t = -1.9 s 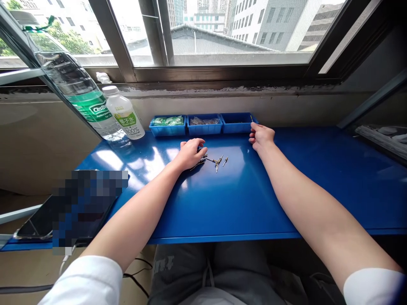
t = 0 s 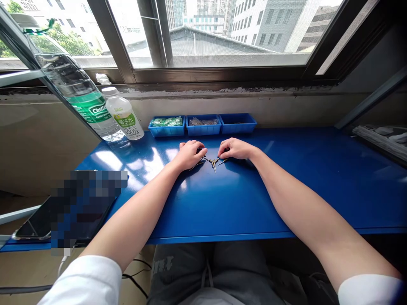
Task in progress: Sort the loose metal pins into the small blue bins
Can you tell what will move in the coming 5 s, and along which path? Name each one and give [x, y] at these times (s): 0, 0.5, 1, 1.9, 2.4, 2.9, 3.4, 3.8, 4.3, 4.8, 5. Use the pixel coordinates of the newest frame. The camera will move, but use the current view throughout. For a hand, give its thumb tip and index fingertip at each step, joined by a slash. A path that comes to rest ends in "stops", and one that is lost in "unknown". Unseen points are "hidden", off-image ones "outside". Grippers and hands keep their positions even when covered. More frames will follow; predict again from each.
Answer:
small metal pin: hidden [212, 150] [208, 150] [243, 124] hidden hidden hidden hidden hidden hidden hidden
right hand: [220, 158]/[218, 158] [214, 149]/[212, 152] [211, 149]/[209, 151] [244, 128]/[246, 131] [246, 123]/[247, 127] [238, 126]/[237, 126] [214, 154]/[211, 150] [206, 160]/[208, 157] [208, 155]/[209, 157] [208, 148]/[208, 150] [206, 148]/[208, 147]

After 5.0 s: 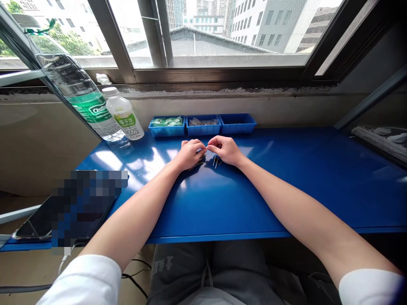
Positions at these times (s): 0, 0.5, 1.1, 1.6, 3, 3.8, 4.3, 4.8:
left hand: [206, 149]/[207, 152] [209, 151]/[208, 150] [204, 145]/[203, 150] [202, 142]/[202, 142] [205, 147]/[204, 147] [202, 148]/[205, 150] [200, 149]/[205, 150] [201, 152]/[207, 153]
right hand: [206, 148]/[208, 147] [206, 146]/[207, 146] [208, 149]/[208, 149] [213, 142]/[213, 143] [237, 127]/[236, 127] [204, 170]/[203, 157] [202, 161]/[202, 160] [205, 161]/[205, 160]

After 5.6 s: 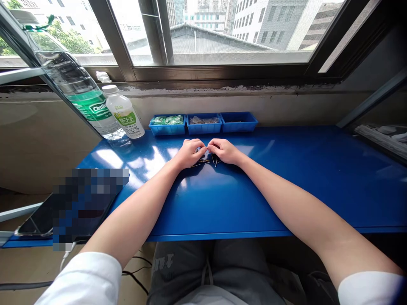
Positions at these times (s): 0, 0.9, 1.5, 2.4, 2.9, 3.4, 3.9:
small metal pin: [207, 148] [209, 143] [210, 144] [238, 122] hidden hidden hidden
left hand: [207, 148]/[206, 153] [212, 146]/[209, 144] [212, 147]/[210, 144] [199, 138]/[197, 142] [200, 140]/[199, 143] [202, 143]/[200, 146] [201, 145]/[202, 146]
right hand: [207, 147]/[209, 151] [211, 141]/[207, 138] [211, 147]/[211, 148] [240, 125]/[239, 127] [244, 123]/[245, 125] [231, 128]/[230, 129] [204, 159]/[203, 151]

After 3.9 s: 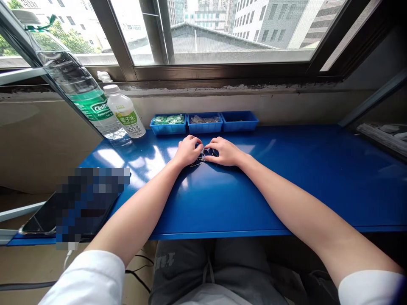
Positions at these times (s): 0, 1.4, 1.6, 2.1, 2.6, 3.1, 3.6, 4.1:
small metal pin: hidden [207, 146] [207, 144] [207, 143] [210, 134] [243, 122] hidden hidden
left hand: [202, 144]/[203, 146] [207, 147]/[208, 150] [208, 148]/[208, 148] [213, 146]/[208, 146] [208, 141]/[205, 136] [202, 139]/[201, 141] stops
right hand: [205, 159]/[204, 150] [207, 148]/[206, 148] [207, 146]/[207, 141] [209, 145]/[207, 148] [212, 138]/[213, 138] [242, 123]/[242, 127] [235, 126]/[234, 129] [207, 157]/[206, 147]

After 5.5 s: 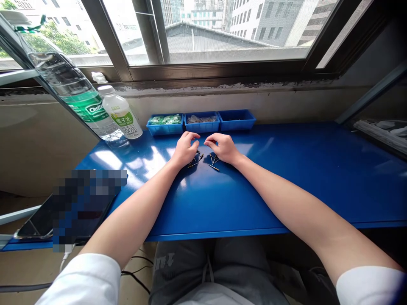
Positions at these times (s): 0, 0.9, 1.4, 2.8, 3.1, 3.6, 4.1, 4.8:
small metal pin: [204, 144] [204, 143] [214, 129] hidden hidden hidden hidden hidden
left hand: [197, 142]/[201, 139] [205, 142]/[203, 144] [203, 141]/[199, 136] [202, 141]/[202, 144] [203, 138]/[203, 143] [208, 145]/[208, 142] [208, 147]/[209, 143] [200, 139]/[202, 137]
right hand: [205, 142]/[205, 145] [205, 144]/[205, 143] [219, 131]/[219, 132] [206, 156]/[206, 148] [195, 162]/[196, 150] [201, 154]/[197, 151] [205, 150]/[200, 151] [207, 140]/[204, 139]

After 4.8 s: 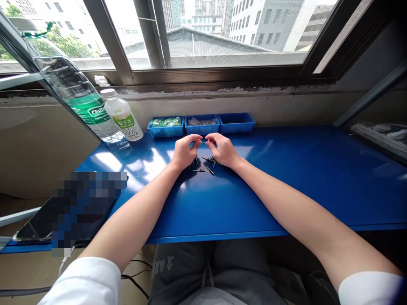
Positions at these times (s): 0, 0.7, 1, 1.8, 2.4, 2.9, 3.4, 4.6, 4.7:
small metal pin: [204, 140] [210, 134] [238, 121] [238, 123] hidden hidden hidden hidden hidden
left hand: [200, 142]/[203, 140] [198, 141]/[199, 137] [201, 146]/[199, 144] [203, 147]/[200, 147] [202, 146]/[200, 145] [201, 138]/[203, 139] [206, 145]/[205, 142] [204, 147]/[206, 150] [202, 144]/[204, 147]
right hand: [207, 143]/[204, 141] [215, 136]/[213, 136] [239, 126]/[239, 127] [237, 124]/[236, 123] [221, 137]/[220, 131] [197, 171]/[189, 158] [199, 160]/[195, 160] [207, 140]/[208, 141] [207, 142]/[207, 143]

